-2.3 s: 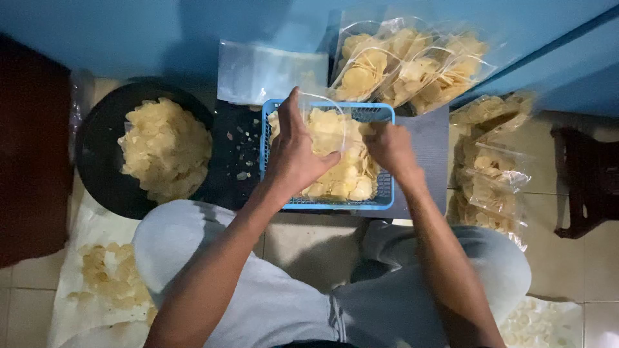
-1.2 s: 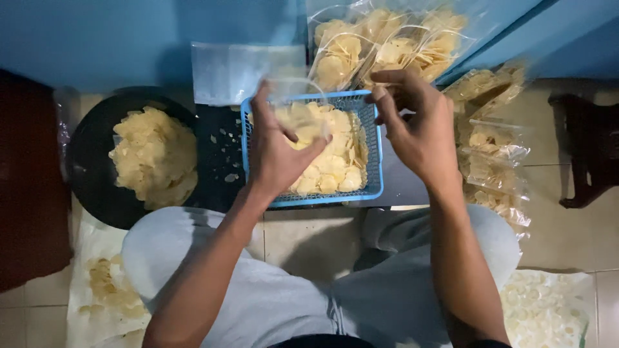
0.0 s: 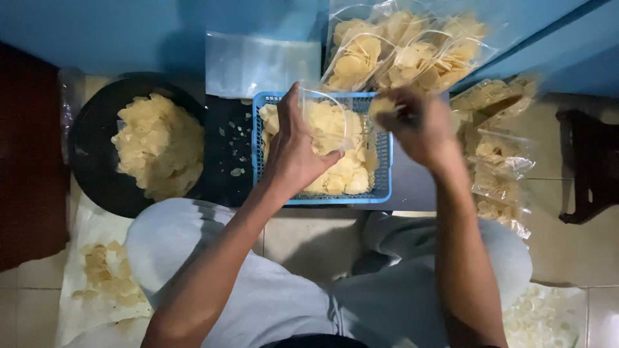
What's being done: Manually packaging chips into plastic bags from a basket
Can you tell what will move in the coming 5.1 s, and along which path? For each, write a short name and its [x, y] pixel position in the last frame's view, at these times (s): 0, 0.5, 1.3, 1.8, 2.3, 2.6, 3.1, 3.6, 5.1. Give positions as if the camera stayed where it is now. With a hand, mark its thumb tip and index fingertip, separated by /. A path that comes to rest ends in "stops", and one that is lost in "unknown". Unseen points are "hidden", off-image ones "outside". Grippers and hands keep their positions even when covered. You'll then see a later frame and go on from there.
clear zip plastic bag: [321, 124] [334, 127] [338, 130] [306, 106] [310, 118] [323, 126] [335, 133] [341, 135] [302, 112]
left hand: [340, 151]/[299, 78] [346, 159]/[313, 87] [351, 162]/[315, 87] [335, 133]/[279, 78] [338, 143]/[286, 87] [332, 156]/[297, 85] [343, 163]/[313, 99] [349, 173]/[320, 99] [327, 134]/[273, 83]
right hand: [374, 120]/[380, 99] [373, 110]/[377, 98] [367, 108]/[355, 102] [391, 148]/[391, 154] [360, 171]/[362, 173] [380, 130]/[381, 120] [372, 122]/[381, 127] [371, 121]/[384, 128] [341, 144]/[344, 115]

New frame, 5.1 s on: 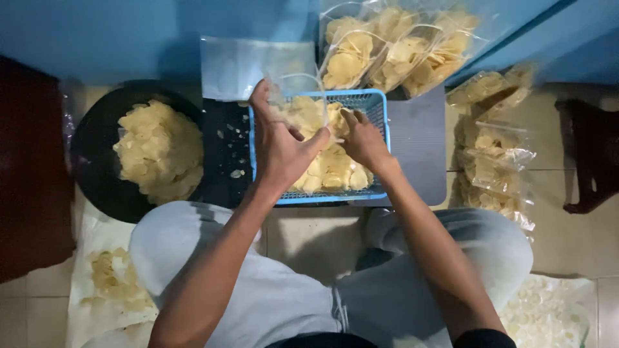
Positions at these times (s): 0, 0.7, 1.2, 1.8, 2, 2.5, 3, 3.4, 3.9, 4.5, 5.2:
clear zip plastic bag: [298, 109] [320, 120] [333, 126] [333, 130] [332, 130] [313, 117] [347, 151] [322, 137] [338, 154] [320, 122] [336, 139]
small handful of yellow chips: [339, 128] [370, 99] [354, 113] [345, 115] hidden hidden hidden hidden hidden hidden hidden
left hand: [323, 130]/[268, 82] [331, 153]/[292, 85] [337, 157]/[308, 91] [340, 159]/[314, 93] [343, 162]/[315, 93] [336, 140]/[288, 89] [353, 193]/[339, 104] [336, 177]/[312, 83] [314, 117]/[330, 131] [274, 94]/[257, 98] [279, 101]/[292, 92]
right hand: [340, 141]/[342, 112] [384, 98]/[392, 111] [370, 120]/[374, 119] [362, 119]/[360, 115] [354, 124]/[339, 115] [406, 89]/[394, 91] [346, 195]/[352, 88] [327, 202]/[338, 108] [321, 165]/[306, 109] [389, 117]/[428, 101] [364, 162]/[338, 129]

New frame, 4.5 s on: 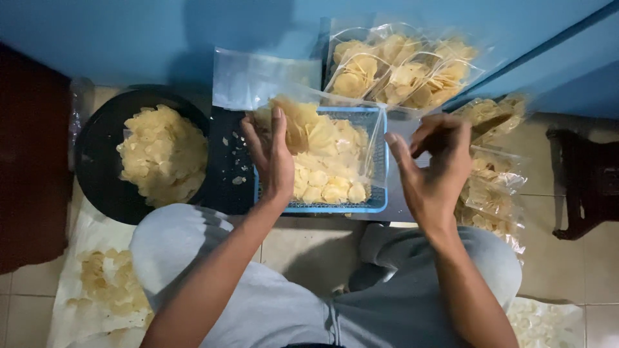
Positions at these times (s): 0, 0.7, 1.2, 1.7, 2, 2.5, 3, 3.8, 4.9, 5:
clear zip plastic bag: [324, 135] [339, 152] [338, 157] [340, 157] [340, 158] [342, 158] [333, 169] [341, 160] [327, 239] [328, 185]
left hand: [284, 107]/[266, 109] [287, 113]/[300, 106] [280, 119]/[289, 111] [286, 116]/[292, 119] [291, 122]/[299, 124] [286, 114]/[293, 113] [317, 113]/[307, 130] [342, 134]/[279, 87] [315, 267]/[362, 208] [325, 231]/[354, 163]
right hand: [390, 134]/[426, 123] [364, 174]/[342, 143] [344, 171]/[325, 151] [351, 184]/[328, 159] [336, 182]/[312, 152] [335, 178]/[329, 138] [326, 188]/[308, 146] [382, 183]/[354, 153] [374, 262]/[330, 249] [389, 200]/[368, 197]

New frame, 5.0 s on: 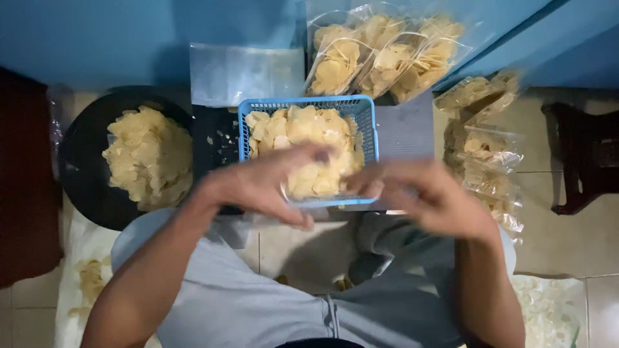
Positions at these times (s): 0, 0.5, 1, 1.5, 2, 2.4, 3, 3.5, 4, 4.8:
clear zip plastic bag: [309, 179] [277, 119] [281, 135] [313, 138] [319, 139] [318, 139] [318, 136] [289, 113] [299, 126] [309, 137]
small handful of yellow chips: hidden hidden [322, 126] [347, 114] [341, 127] [333, 124] [329, 125] hidden hidden hidden
left hand: [309, 227]/[336, 153] [299, 145]/[269, 64] [301, 170]/[273, 85] [321, 168]/[299, 91] [327, 172]/[308, 93] [328, 168]/[309, 92] [328, 169]/[310, 92] [319, 140]/[268, 61] [321, 153]/[266, 72] [328, 168]/[293, 83]
right hand: [371, 191]/[348, 190] [305, 136]/[313, 113] [318, 135]/[326, 123] [335, 135]/[365, 141] [338, 144]/[333, 110] [333, 141]/[340, 128] [330, 131]/[336, 108] [376, 94]/[366, 94] [319, 162]/[331, 157] [327, 161]/[331, 151]

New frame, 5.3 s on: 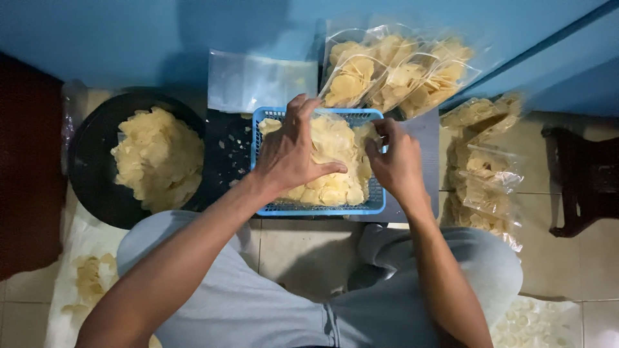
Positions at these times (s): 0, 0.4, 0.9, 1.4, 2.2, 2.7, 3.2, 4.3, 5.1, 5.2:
clear zip plastic bag: [324, 140] [317, 135] [325, 144] [330, 139] [334, 140] [331, 138] [333, 139] [323, 139] [336, 138] [336, 139]
small handful of yellow chips: [366, 135] [371, 134] [375, 134] [383, 127] [348, 130] [344, 124] hidden hidden hidden hidden
small handful of yellow chips: hidden hidden hidden hidden hidden hidden hidden [333, 183] [361, 123] [356, 122]
left hand: [348, 171]/[321, 97] [339, 147]/[312, 103] [317, 130]/[306, 140] [323, 163]/[331, 120] [338, 156]/[335, 107] [335, 153]/[333, 106] [333, 154]/[330, 107] [309, 134]/[320, 120] [336, 152]/[334, 106] [335, 151]/[334, 106]
right hand: [371, 144]/[374, 127] [375, 143]/[380, 126] [379, 138]/[385, 126] [387, 136]/[392, 116] [354, 133]/[343, 118] [351, 125]/[348, 113] [345, 126]/[337, 120] [333, 186]/[339, 184] [363, 124]/[367, 117] [359, 125]/[362, 118]

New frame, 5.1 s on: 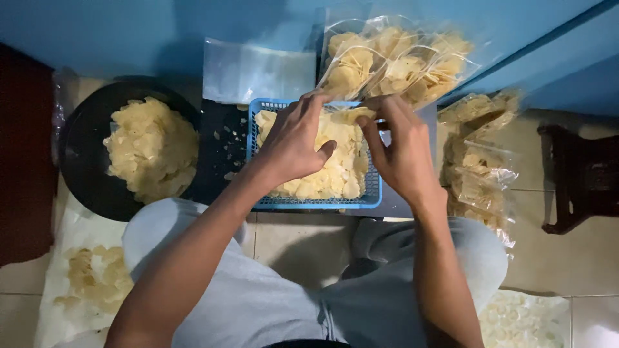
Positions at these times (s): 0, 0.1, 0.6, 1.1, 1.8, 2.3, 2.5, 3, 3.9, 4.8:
clear zip plastic bag: [334, 130] [333, 131] [330, 131] [334, 131] [333, 129] [326, 131] [308, 128] [301, 126] [334, 136] [340, 144]
left hand: [334, 145]/[332, 97] [332, 144]/[332, 98] [332, 144]/[328, 99] [332, 145]/[331, 103] [330, 146]/[328, 104] [327, 140]/[324, 95] [300, 127]/[306, 119] [312, 155]/[290, 119] [325, 140]/[322, 146] [329, 189]/[321, 140]
right hand: [361, 117]/[365, 109] [357, 118]/[360, 110] [359, 115]/[365, 114] [354, 117]/[355, 110] [362, 110]/[362, 106] [372, 107]/[371, 94] [385, 108]/[383, 95] [364, 133]/[370, 120] [311, 174]/[368, 75] [337, 145]/[350, 125]

